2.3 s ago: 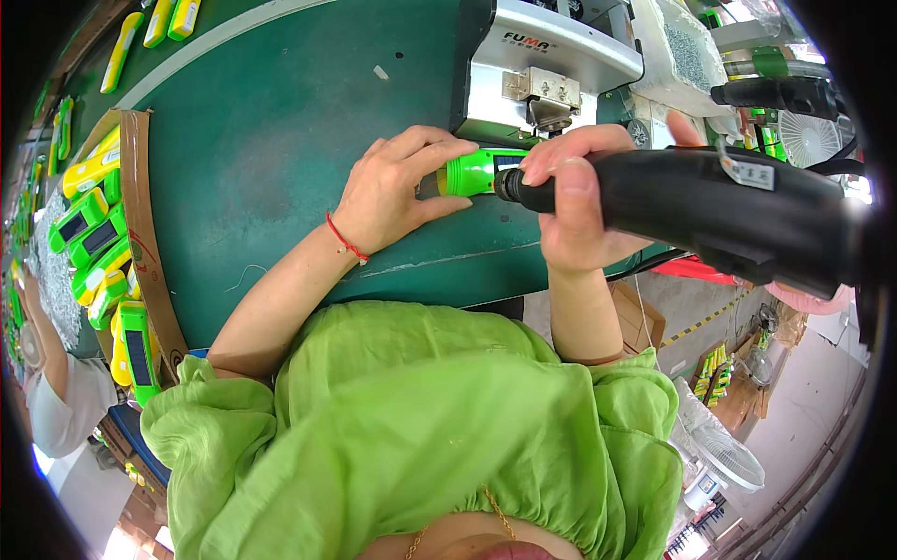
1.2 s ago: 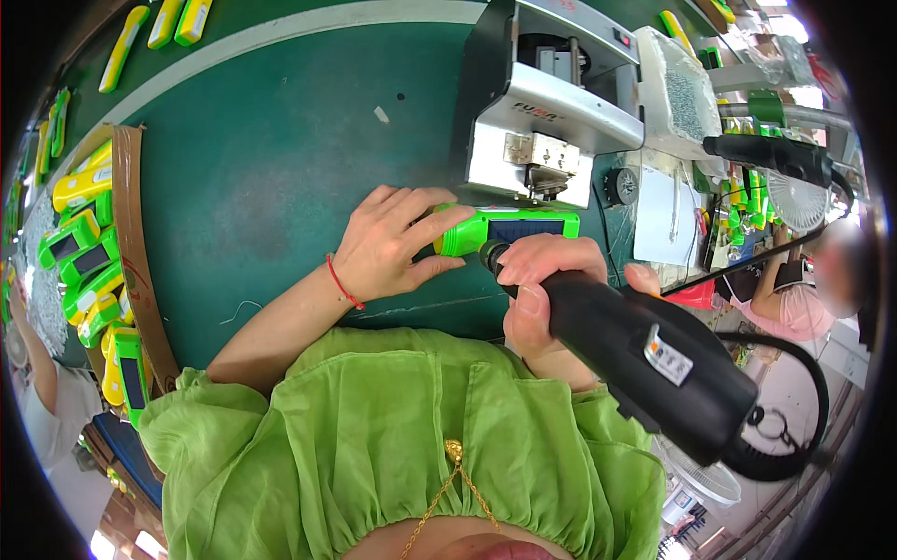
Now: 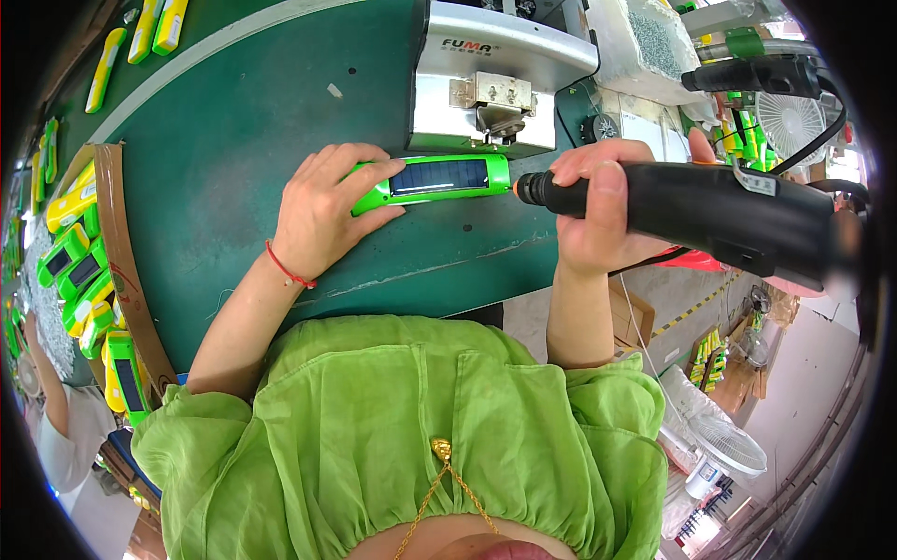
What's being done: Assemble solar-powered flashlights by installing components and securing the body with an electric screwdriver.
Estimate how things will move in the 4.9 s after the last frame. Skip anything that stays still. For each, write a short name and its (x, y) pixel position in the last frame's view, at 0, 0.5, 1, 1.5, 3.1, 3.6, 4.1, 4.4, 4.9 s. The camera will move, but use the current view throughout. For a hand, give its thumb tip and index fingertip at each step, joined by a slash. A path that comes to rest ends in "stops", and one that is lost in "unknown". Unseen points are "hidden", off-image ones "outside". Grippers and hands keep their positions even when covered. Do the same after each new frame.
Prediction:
black electric screwdriver: (687, 210) (664, 212) (661, 233) (672, 187) (641, 196) (637, 180) (645, 185) (732, 188) (639, 11)
green and yellow solar flashlight: (428, 179) (430, 183) (419, 188) (398, 188) outside stops
green and yellow solar flashlight: (171, 24) (171, 24) (171, 24) (171, 24) outside (195, 175) (296, 210) (342, 233) (393, 212)
left hand: (387, 211)/(397, 167) (388, 213)/(399, 165) (446, 209)/(467, 173) (409, 210)/(434, 179) (228, 21)/(231, 12) (285, 184)/(287, 146) (339, 217)/(339, 162) (422, 238)/(421, 188) (468, 234)/(451, 192)
right hand: (606, 164)/(709, 133) (553, 173)/(651, 132) (536, 196)/(633, 143) (581, 177)/(667, 123) (596, 184)/(613, 138) (553, 172)/(642, 127) (548, 176)/(618, 140) (617, 126)/(726, 81) outside

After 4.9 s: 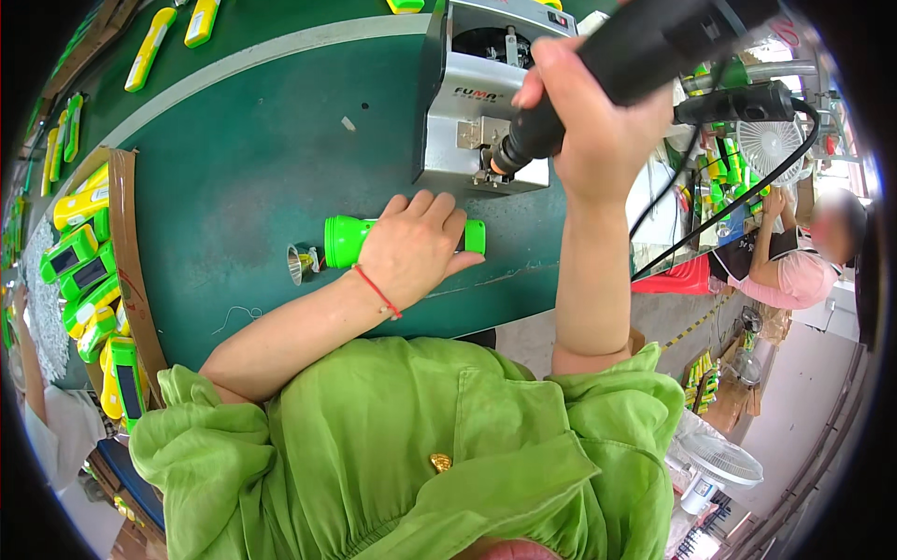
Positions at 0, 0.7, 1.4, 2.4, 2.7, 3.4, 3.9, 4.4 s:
black electric screwdriver: (624, 63) (629, 171) (611, 184) (646, 91) (625, 151) (599, 163) (682, 174) (636, 208)
green and yellow solar flashlight: (405, 239) (406, 241) (398, 238) (419, 238) (459, 236) (448, 234) (452, 213) (442, 223)
left hand: (467, 262)/(452, 223) (468, 262)/(453, 220) (471, 262)/(458, 218) (396, 260)/(386, 208) (439, 261)/(427, 214) (442, 258)/(432, 211) (420, 249)/(420, 196) (417, 241)/(424, 190)
right hand: (543, 54)/(590, 31) (527, 161)/(589, 117) (506, 175)/(580, 127) (576, 86)/(619, 25) (537, 136)/(598, 72) (474, 162)/(548, 104) (639, 128)/(710, 92) (563, 184)/(638, 111)

